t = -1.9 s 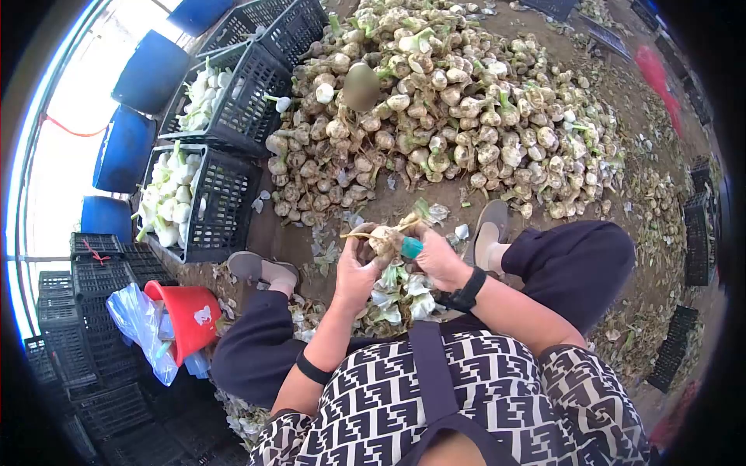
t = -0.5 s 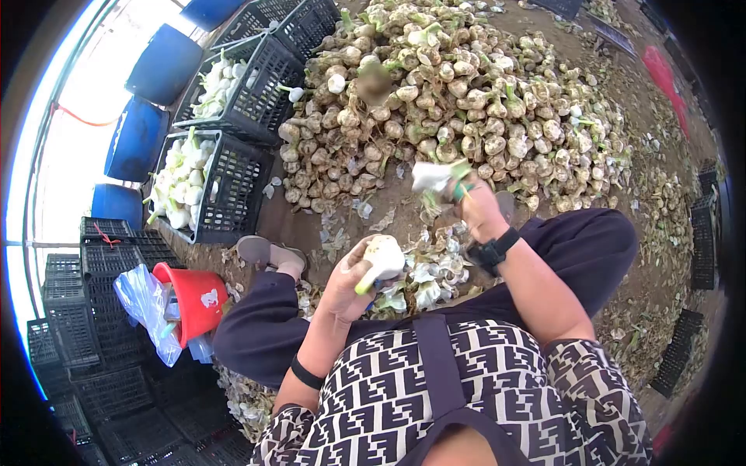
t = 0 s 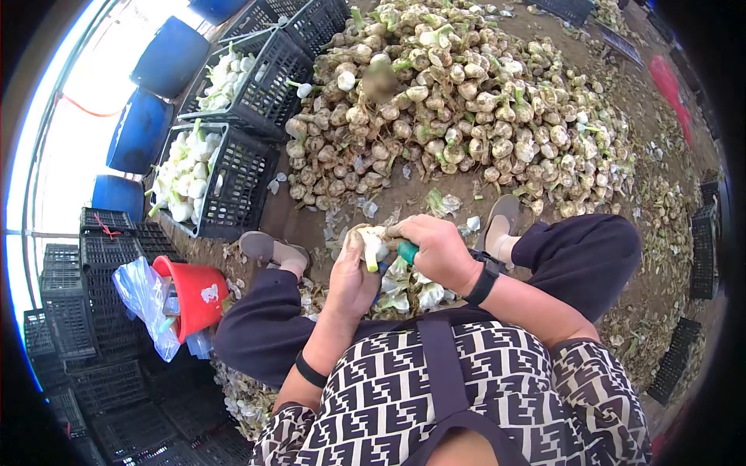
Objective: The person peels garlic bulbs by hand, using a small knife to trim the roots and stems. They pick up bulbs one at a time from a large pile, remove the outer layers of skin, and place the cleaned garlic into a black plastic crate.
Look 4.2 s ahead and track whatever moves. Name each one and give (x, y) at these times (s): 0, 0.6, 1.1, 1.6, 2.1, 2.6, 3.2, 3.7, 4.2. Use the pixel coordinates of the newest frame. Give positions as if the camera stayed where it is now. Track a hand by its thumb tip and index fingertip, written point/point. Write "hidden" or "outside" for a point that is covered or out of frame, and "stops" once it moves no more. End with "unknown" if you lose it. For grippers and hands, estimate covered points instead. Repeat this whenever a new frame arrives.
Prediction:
garlic bulb: (372, 242) (382, 251) (410, 274) (400, 255) (410, 194) hidden hidden hidden hidden
garlic bulb: hidden hidden hidden hidden hidden (302, 173) (379, 209) (398, 228) (396, 243)
small knife with blue handle: (381, 273) (390, 278) hidden hidden hidden hidden (368, 231) (378, 249) (391, 276)
left hand: (352, 232)/(370, 226) (366, 240)/(383, 236) (416, 283)/(410, 252) (411, 270)/(381, 225) (376, 223)/(387, 231) (309, 174)/(294, 173) (364, 220)/(369, 191) (417, 251)/(384, 212) (377, 235)/(387, 225)
right hand: (404, 246)/(395, 231) (412, 249)/(405, 237) (424, 222)/(422, 214) (413, 234)/(409, 224) (405, 186)/(398, 184) (358, 174)/(356, 172) (385, 183)/(378, 181) (404, 223)/(407, 219) (423, 236)/(417, 212)

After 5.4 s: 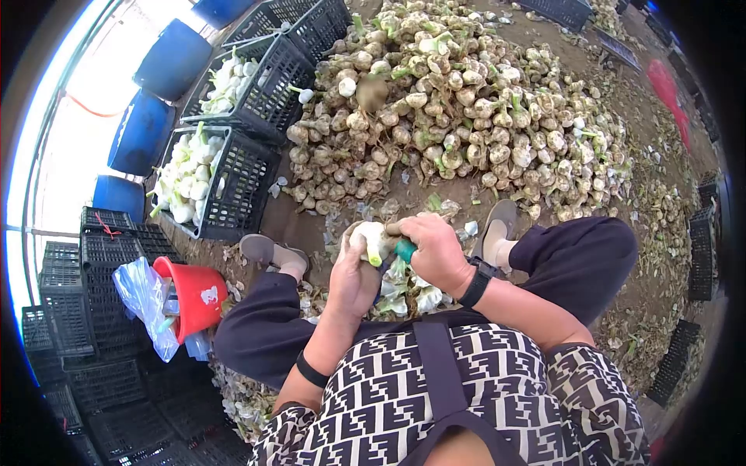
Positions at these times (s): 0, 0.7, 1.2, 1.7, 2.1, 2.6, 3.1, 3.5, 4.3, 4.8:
garlic bulb: (369, 239) (387, 263) (381, 249) (329, 97) hidden hidden hidden hidden hidden hidden
garlic bulb: hidden hidden hidden hidden (297, 194) (351, 183) (401, 226) (385, 238) (383, 247) (367, 235)
left hand: (362, 238)/(366, 223) (398, 280)/(385, 240) (390, 259)/(368, 232) (367, 227)/(365, 224) (302, 191)/(294, 204) (363, 192)/(346, 175) (408, 248)/(391, 215) (383, 250)/(374, 221) (368, 265)/(378, 223) (356, 240)/(365, 219)
right hand: (397, 244)/(393, 229) (413, 234)/(409, 229) (404, 249)/(391, 219) (344, 103)/(344, 105) (343, 168)/(343, 173) (391, 201)/(393, 195) (412, 213)/(410, 215) (406, 232)/(405, 212) (431, 195)/(427, 183) (393, 240)/(389, 220)

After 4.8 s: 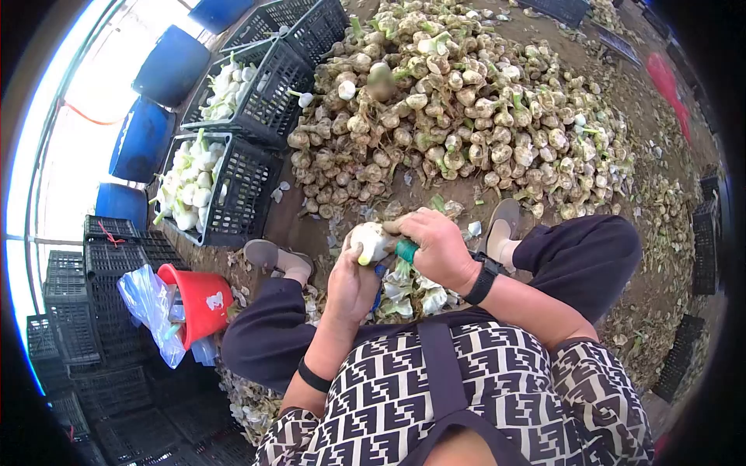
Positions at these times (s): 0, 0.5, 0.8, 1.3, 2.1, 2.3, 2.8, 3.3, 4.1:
garlic bulb: (371, 241) (406, 277) (392, 257) (390, 158) hidden hidden hidden hidden hidden
garlic bulb: hidden hidden hidden hidden hidden (353, 213) (409, 225) (395, 229) (402, 246)
small knife with blue handle: (379, 283) hidden hidden hidden hidden (347, 235) (357, 240) (376, 249) hidden
left hand: (360, 246)/(368, 225) (400, 290)/(405, 255) (399, 273)/(383, 243) (366, 228)/(364, 224) (329, 230)/(320, 225) (347, 215)/(348, 213) (408, 239)/(398, 212) (411, 247)/(388, 215) (387, 259)/(398, 227)
right hand: (397, 246)/(392, 226) (420, 219)/(418, 213) (418, 237)/(412, 219) (385, 144)/(377, 148) (406, 248)/(401, 246) (394, 236)/(393, 232) (423, 213)/(421, 207) (412, 224)/(414, 212) (432, 229)/(427, 218)

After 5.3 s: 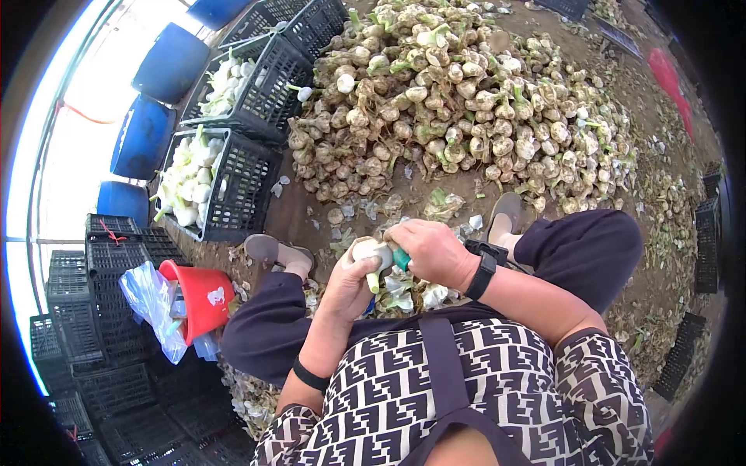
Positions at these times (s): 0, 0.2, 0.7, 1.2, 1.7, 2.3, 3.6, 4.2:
garlic bulb: (372, 254) (394, 268) (380, 231) hidden hidden hidden hidden hidden
garlic bulb: hidden hidden hidden hidden (403, 208) (415, 220) (384, 239) (382, 241)
small knife with blue handle: (371, 305) (373, 316) (366, 282) hidden hidden (399, 242) (384, 291) hidden
left hand: (376, 260)/(377, 239) (395, 284)/(392, 244) (382, 242)/(382, 221) (317, 189)/(315, 193) (392, 199)/(397, 203) (428, 237)/(409, 204) (371, 242)/(378, 220) (388, 242)/(385, 227)
right hand: (404, 249)/(396, 239) (418, 223)/(414, 212) (414, 222)/(410, 212) (416, 233)/(414, 228) (405, 218)/(415, 204) (425, 212)/(426, 209) (437, 233)/(441, 208) (416, 245)/(404, 231)

